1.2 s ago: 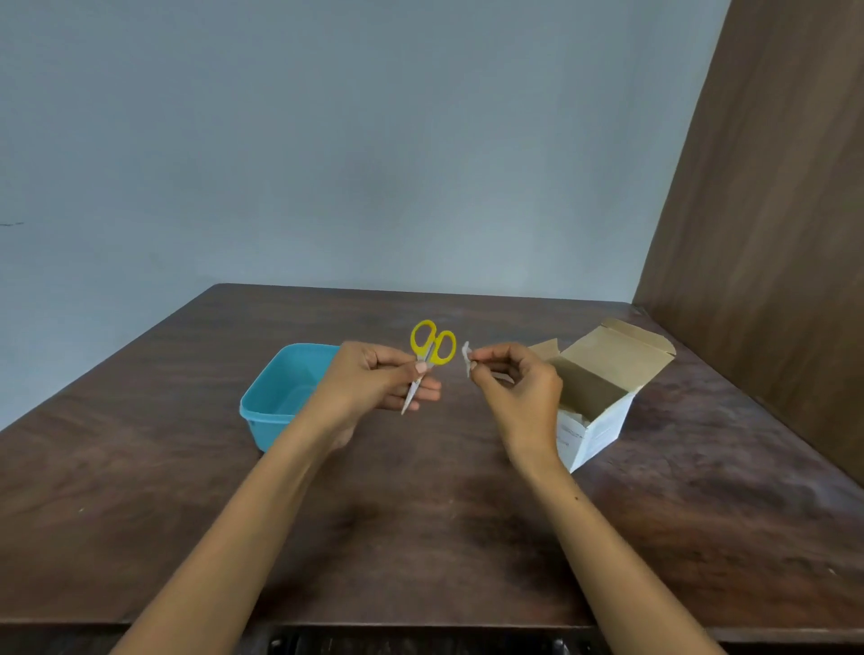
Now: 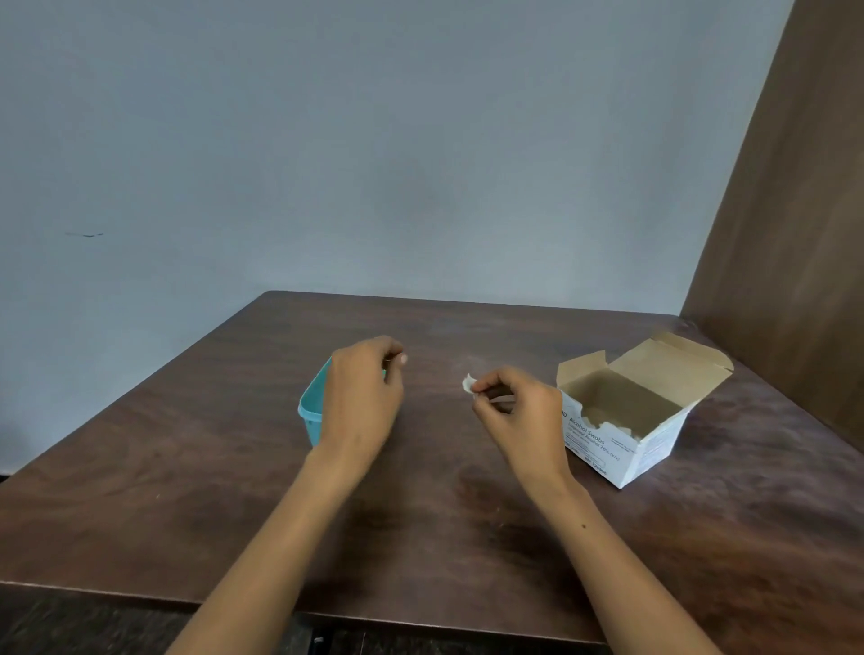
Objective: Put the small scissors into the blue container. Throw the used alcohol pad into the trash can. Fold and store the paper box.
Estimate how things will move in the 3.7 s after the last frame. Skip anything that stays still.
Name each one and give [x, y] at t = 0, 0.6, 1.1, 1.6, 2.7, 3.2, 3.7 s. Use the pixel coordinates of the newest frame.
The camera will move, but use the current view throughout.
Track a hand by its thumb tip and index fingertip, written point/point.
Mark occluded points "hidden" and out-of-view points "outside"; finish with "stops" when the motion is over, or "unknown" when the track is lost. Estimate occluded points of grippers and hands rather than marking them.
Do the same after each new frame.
white alcohol pad: [470, 385] [547, 389] outside outside hidden hidden hidden
white paper box: [625, 421] [625, 421] [625, 421] [625, 421] [625, 421] [625, 421] [601, 414]
left hand: [397, 352]/[403, 355] [509, 410]/[520, 392] outside outside [647, 501]/[648, 455] [638, 472]/[616, 432] [586, 447]/[561, 404]
right hand: [479, 394]/[472, 391] [555, 396]/[555, 397] outside outside [687, 472]/[719, 452] [651, 457]/[679, 425] [619, 460]/[640, 420]

